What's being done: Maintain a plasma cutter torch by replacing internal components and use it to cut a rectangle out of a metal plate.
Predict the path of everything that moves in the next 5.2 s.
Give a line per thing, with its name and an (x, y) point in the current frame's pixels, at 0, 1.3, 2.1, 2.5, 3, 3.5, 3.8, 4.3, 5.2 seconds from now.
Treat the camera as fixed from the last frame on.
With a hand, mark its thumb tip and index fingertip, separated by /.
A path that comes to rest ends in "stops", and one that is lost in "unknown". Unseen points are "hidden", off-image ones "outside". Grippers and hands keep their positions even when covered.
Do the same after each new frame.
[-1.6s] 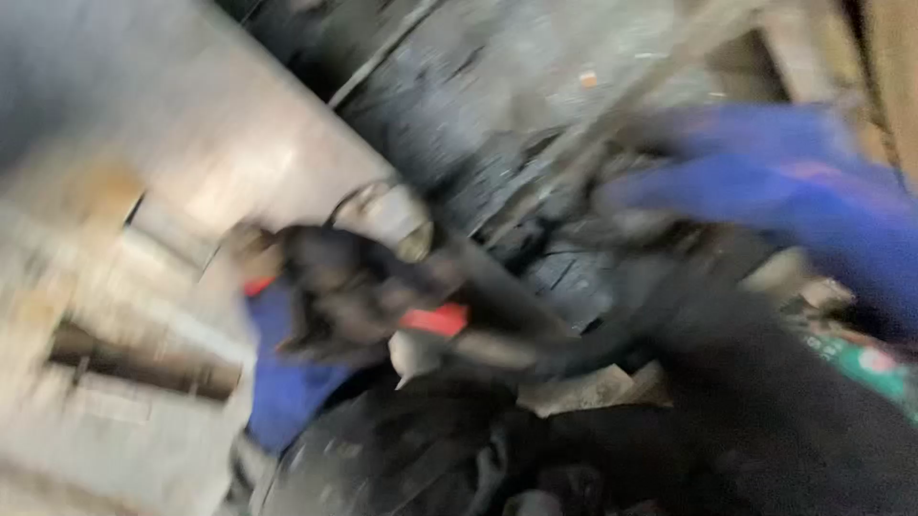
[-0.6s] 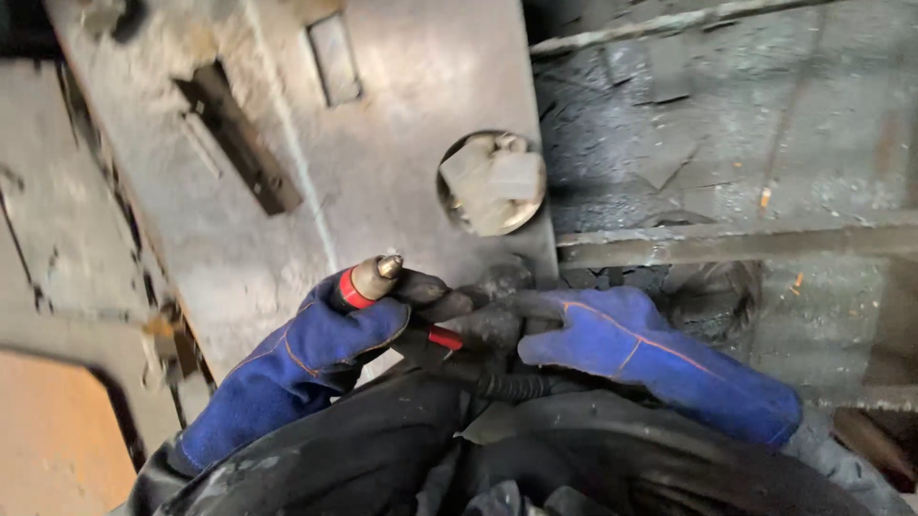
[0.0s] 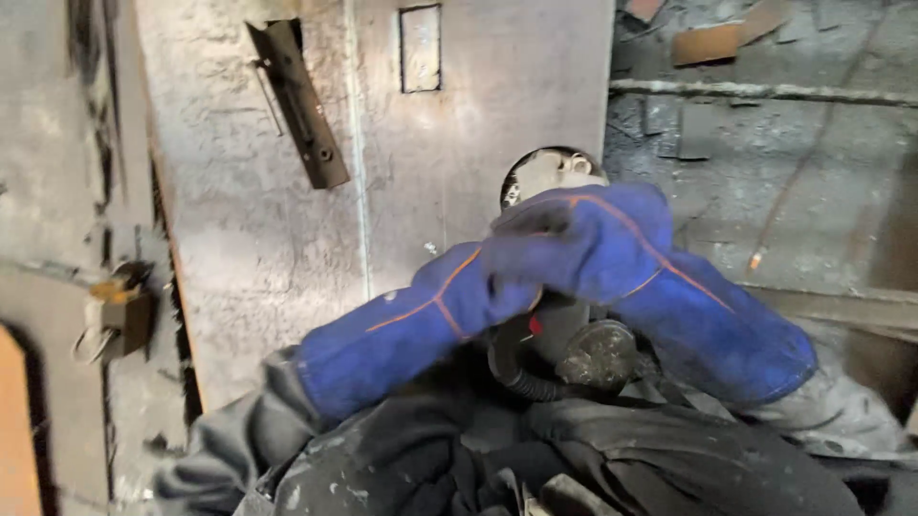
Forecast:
black and red plasma torch: (522, 308) (578, 289) (566, 284) (529, 277) (512, 279) (503, 278) (498, 277) (491, 277) (429, 298)
beige ceramic shield cup: hidden (642, 251) (598, 228) (577, 218) hidden hidden hidden (526, 211) (500, 253)
conical metal torch nozzle: hidden hidden hidden (605, 219) hidden hidden hidden (554, 209) (428, 224)
left hand: (526, 257)/(560, 280) (591, 306)/(580, 313) (583, 295)/(568, 316) (541, 267)/(563, 292) (515, 268)/(548, 287) (505, 260)/(535, 284) (498, 259)/(526, 294) (491, 260)/(519, 295) (404, 273)/(459, 297)
right hand: (509, 254)/(514, 224) (618, 293)/(607, 258) (598, 259)/(637, 251) (560, 226)/(561, 225) (523, 203)/(527, 190) (513, 207)/(524, 200) (500, 206)/(511, 193) (483, 227)/(497, 179) (505, 286)/(505, 253)

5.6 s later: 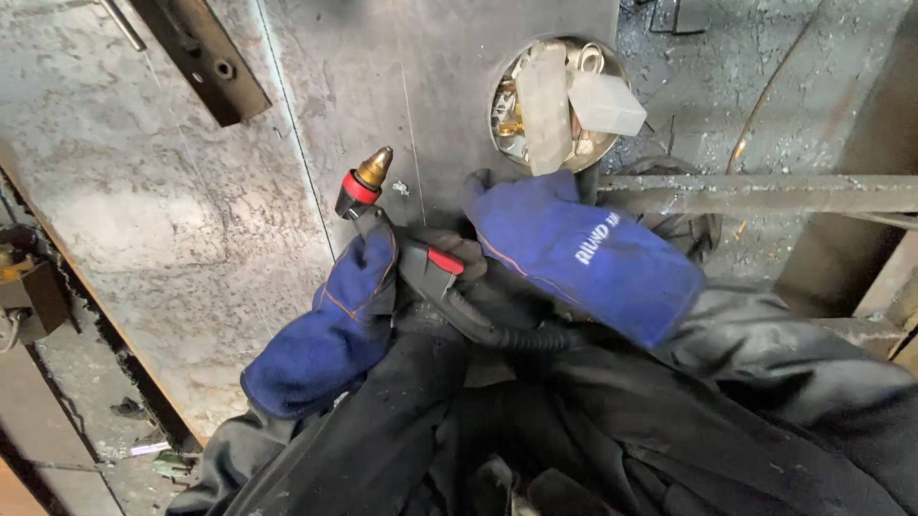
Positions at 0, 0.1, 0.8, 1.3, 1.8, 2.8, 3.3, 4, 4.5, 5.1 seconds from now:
black and red plasma torch: (413, 258) (412, 257) (414, 192) stops
long clear plastic box with label: (545, 107) (545, 107) (545, 107) (545, 107) (545, 107) (545, 107) (566, 78) (577, 74) stops
small clear plastic compartment box: (607, 103) (607, 103) (607, 103) (607, 103) (607, 103) (607, 103) (645, 77) (639, 84) stops
conical metal torch nozzle: (384, 155) (385, 156) (400, 114) stops
small silver torch electrode: hidden hidden hidden hidden hidden hidden hidden hidden (570, 165) (574, 123)
left hand: (379, 230)/(446, 242) (377, 230)/(444, 241) (412, 228)/(405, 259) (514, 309)/(521, 287) (538, 275)/(557, 259) (334, 215)/(314, 200) (475, 225)/(458, 207) (477, 237)/(464, 234) (486, 230)/(473, 224) (481, 232)/(464, 230)
right hand: (503, 226)/(492, 187) (493, 232)/(508, 202) (590, 333)/(604, 257) (504, 380)/(456, 333) (645, 307)/(561, 209) (608, 189)/(604, 173) (569, 147)/(582, 146) (532, 158)/(538, 150) (592, 151)/(557, 158) (611, 102)/(551, 133)

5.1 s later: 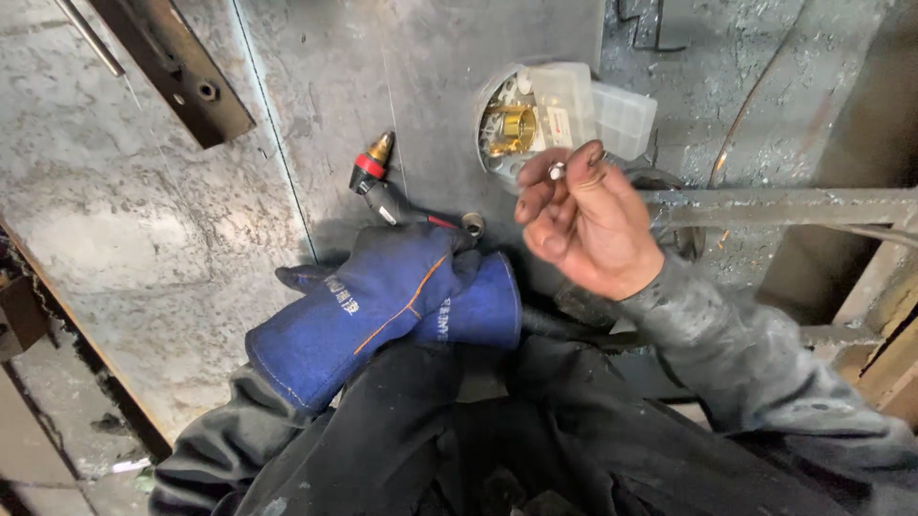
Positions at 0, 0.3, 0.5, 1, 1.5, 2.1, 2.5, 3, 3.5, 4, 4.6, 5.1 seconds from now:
black and red plasma torch: (397, 209) (397, 209) (397, 209) (397, 209) (397, 209) (397, 209) (407, 222) (409, 221) (391, 268) (425, 262) (444, 262) (453, 261)
flat metal wrench: (517, 171) (517, 171) hidden hidden hidden (514, 167) (525, 173) (540, 180) (556, 188) (429, 241) (450, 241) (462, 260)
conical metal torch nozzle: (387, 139) (387, 139) (387, 139) (387, 139) (387, 139) (387, 139) (388, 139) (384, 138) (349, 209) (433, 218) (462, 224) (480, 226)
small silver torch electrode: (556, 171) hidden hidden hidden hidden hidden (457, 198) (455, 195) (472, 183) stops
left hand: (468, 267)/(451, 263) (462, 271)/(451, 266) (455, 281)/(449, 268) (462, 271)/(450, 267) (460, 282)/(458, 275) (418, 230)/(401, 237) (402, 191)/(341, 188) (387, 175)/(349, 159) (375, 235)/(347, 182) (424, 264)/(354, 164) (441, 267)/(380, 154) (439, 264)/(391, 160)
right hand: (592, 148)/(535, 176) (539, 187)/(529, 179) (534, 184)/(526, 177) (525, 175)/(522, 168) (518, 169)/(519, 163) (542, 156)/(539, 158) (473, 207)/(468, 195) (473, 200)/(466, 195) (555, 189)/(551, 186) (441, 265)/(421, 207) (463, 267)/(441, 212) (460, 283)/(457, 243)

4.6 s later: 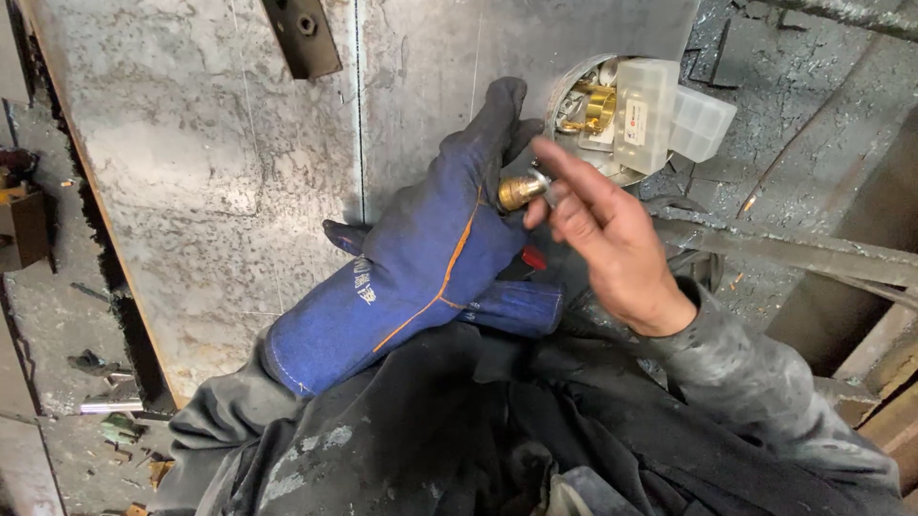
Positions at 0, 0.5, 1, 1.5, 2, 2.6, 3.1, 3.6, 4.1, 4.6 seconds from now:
black and red plasma torch: (516, 215) (524, 216) (542, 207) (548, 217) (549, 255) (576, 289) (550, 251) (519, 229) (496, 230) (476, 230)
flat metal wrench: (545, 183) (547, 207) (591, 201) (603, 189) (624, 257) (647, 271) (638, 227) (582, 182) (668, 136) (554, 195)
conical metal torch nozzle: (535, 186) (551, 191) (581, 182) (573, 166) (584, 230) (599, 283) (576, 209) (544, 176) (512, 168) (466, 158)
left hand: (536, 203)/(509, 81) (532, 201)/(520, 87) (568, 218)/(549, 116) (512, 150)/(561, 166) (525, 193)/(565, 209) (598, 263)/(606, 293) (535, 221)/(557, 202) (497, 155)/(563, 189) (458, 149)/(523, 173) (415, 149)/(486, 175)
right hand: (556, 208)/(535, 159) (540, 229)/(540, 194) (563, 205)/(572, 169) (552, 197)/(592, 174) (568, 257)/(612, 233) (622, 262)/(652, 228) (616, 215)/(636, 203) (540, 189)/(558, 167) (613, 169)/(624, 143) (558, 220)/(564, 189)

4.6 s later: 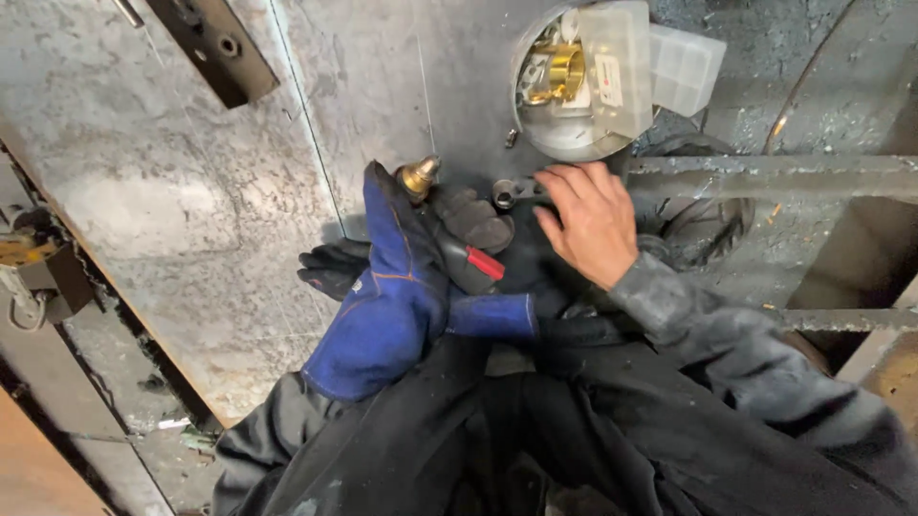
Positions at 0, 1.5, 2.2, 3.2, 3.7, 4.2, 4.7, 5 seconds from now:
black and red plasma torch: (450, 244) (495, 243) (449, 248) (462, 257) (465, 274) (484, 262) (477, 293) (477, 289)
flat metal wrench: (528, 192) hidden (534, 171) (517, 199) (508, 212) (517, 210) (520, 222) (589, 212)
conical metal torch nozzle: (429, 166) (518, 173) (747, 48) hidden hidden hidden hidden hidden
small tarnished torch electrode: hidden hidden (432, 176) (440, 191) (466, 209) (515, 199) (506, 234) (501, 237)
left hand: (370, 170)/(453, 181) (471, 161)/(522, 163) (376, 172)/(450, 191) (380, 175)/(469, 202) (405, 192)/(497, 222) (467, 219)/(479, 209) (467, 237)/(506, 238) (437, 215)/(508, 241)
right hand: (540, 215)/(540, 181) (516, 197)/(530, 135) (744, 119)/(766, 78) (603, 223)/(591, 196) (530, 225)/(525, 204) (499, 251)/(497, 188) (509, 225)/(492, 204) (581, 236)/(569, 217)

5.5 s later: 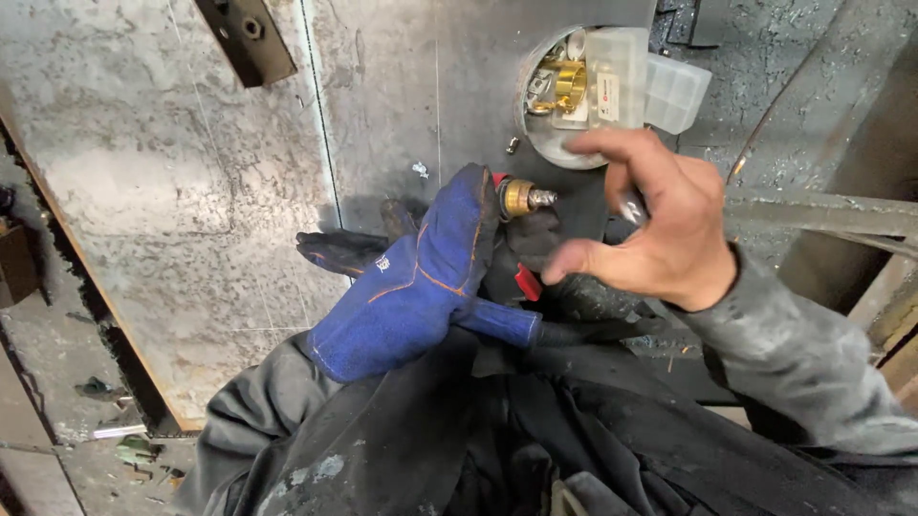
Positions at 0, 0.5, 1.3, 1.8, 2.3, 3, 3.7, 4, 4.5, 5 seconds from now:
black and red plasma torch: (506, 251) (449, 229) (444, 226) (474, 226) (551, 233) (586, 215) (581, 216) (545, 218) (434, 252) (444, 252)
flat metal wrench: (633, 209) (507, 262) (513, 207) (489, 171) (705, 171) (682, 179) (681, 165) (767, 131) (651, 165) (549, 194)
small silver torch electrode: (512, 145) (512, 145) hidden hidden hidden hidden hidden hidden hidden (505, 194)
small tarnished torch electrode: (544, 198) (414, 162) (415, 158) (501, 162) (612, 167) (654, 143) (649, 145) (736, 103) hidden hidden
left hand: (507, 179)/(569, 191) (381, 128)/(466, 177) (424, 153)/(478, 178) (406, 114)/(475, 144) (594, 140)/(621, 144) (570, 108)/(632, 126) (578, 105)/(633, 126) (515, 122)/(569, 153) (350, 177)/(442, 210) (373, 171)/(470, 194)
right hand: (540, 249)/(573, 157) (495, 236)/(447, 196) (459, 197)/(455, 187) (444, 162)/(484, 152) (665, 152)/(654, 161) (667, 156)/(676, 142) (652, 160)/(671, 142) (738, 112)/(755, 98) (501, 175)/(499, 162) (489, 209)/(481, 187)

